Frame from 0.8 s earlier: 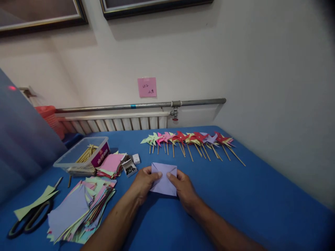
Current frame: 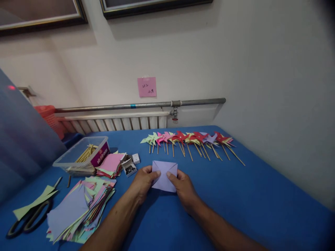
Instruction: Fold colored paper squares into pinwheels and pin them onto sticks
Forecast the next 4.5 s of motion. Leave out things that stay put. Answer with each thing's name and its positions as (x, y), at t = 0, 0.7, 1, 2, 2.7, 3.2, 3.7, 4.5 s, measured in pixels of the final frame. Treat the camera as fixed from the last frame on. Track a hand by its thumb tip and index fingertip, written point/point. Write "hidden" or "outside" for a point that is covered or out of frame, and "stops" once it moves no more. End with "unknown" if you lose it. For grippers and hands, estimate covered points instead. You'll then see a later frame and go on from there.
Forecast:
left hand: (165, 172)/(163, 171) (166, 175)/(163, 175) (161, 168)/(156, 172) (157, 172)/(164, 176) (158, 174)/(165, 179) (159, 176)/(165, 180) (163, 175)/(159, 177) (159, 171)/(157, 171)
right hand: (165, 171)/(163, 170) (164, 172)/(162, 173) (165, 171)/(162, 172) (165, 169)/(163, 176) (164, 173)/(162, 173) (164, 178)/(162, 173) (163, 177)/(162, 174) (171, 165)/(162, 172)

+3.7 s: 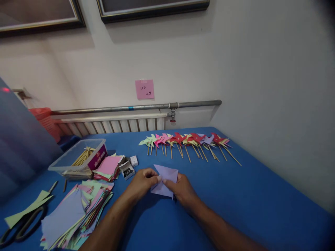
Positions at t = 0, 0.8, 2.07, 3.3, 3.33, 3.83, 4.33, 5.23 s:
lavender paper square (pinwheel): (165, 181) (159, 176) (164, 176) (165, 175) (165, 175) (165, 175) (166, 175) (168, 177)
left hand: (161, 177)/(157, 180) (157, 173)/(154, 174) (161, 175)/(157, 174) (165, 176)/(163, 176) (165, 176)/(163, 176) (166, 176)/(163, 176) (158, 173)/(160, 176) (160, 176)/(166, 181)
right hand: (160, 179)/(159, 176) (168, 167)/(159, 174) (161, 175)/(160, 174) (162, 174)/(162, 176) stops

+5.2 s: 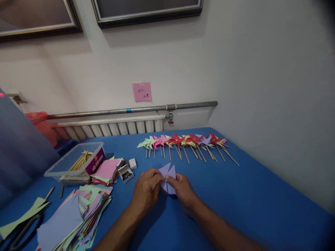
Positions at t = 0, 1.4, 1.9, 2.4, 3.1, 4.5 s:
left hand: (159, 178)/(165, 183) (162, 174)/(157, 183) stops

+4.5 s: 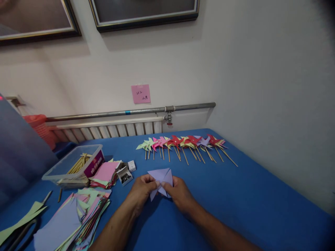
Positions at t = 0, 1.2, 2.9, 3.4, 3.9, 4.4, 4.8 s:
lavender paper square (pinwheel): (161, 181) (161, 184) (159, 191) (156, 181) (161, 182) (162, 181) (164, 180)
left hand: (162, 181)/(156, 184) (162, 186)/(155, 187) (156, 194)/(162, 187) (157, 182)/(155, 172) (163, 183)/(159, 175) (163, 181)/(158, 176) (156, 175)/(155, 178)
right hand: (160, 182)/(157, 182) (159, 182)/(158, 183) (161, 193)/(159, 196) (157, 181)/(154, 175) (159, 181)/(157, 178) (160, 181)/(158, 180) (161, 179)/(160, 179)

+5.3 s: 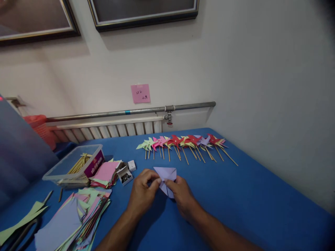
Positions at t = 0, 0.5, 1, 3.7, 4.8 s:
lavender paper square (pinwheel): (165, 180) (164, 180) (163, 179) (158, 188) (164, 179)
left hand: (160, 178)/(161, 183) (163, 179)/(157, 176) (160, 176)/(154, 176) (156, 191)/(160, 182) (161, 174)/(156, 174)

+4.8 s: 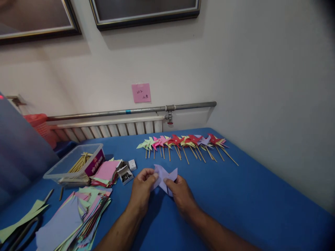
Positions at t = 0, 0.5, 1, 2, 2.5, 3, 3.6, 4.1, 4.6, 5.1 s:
left hand: (162, 174)/(157, 173) (160, 177)/(162, 180) (160, 180)/(166, 183) (156, 180)/(165, 180) (156, 173)/(155, 172) (158, 175)/(156, 173) (123, 174)/(126, 176) (121, 175)/(124, 178) (124, 171)/(127, 175) (124, 165)/(126, 170)

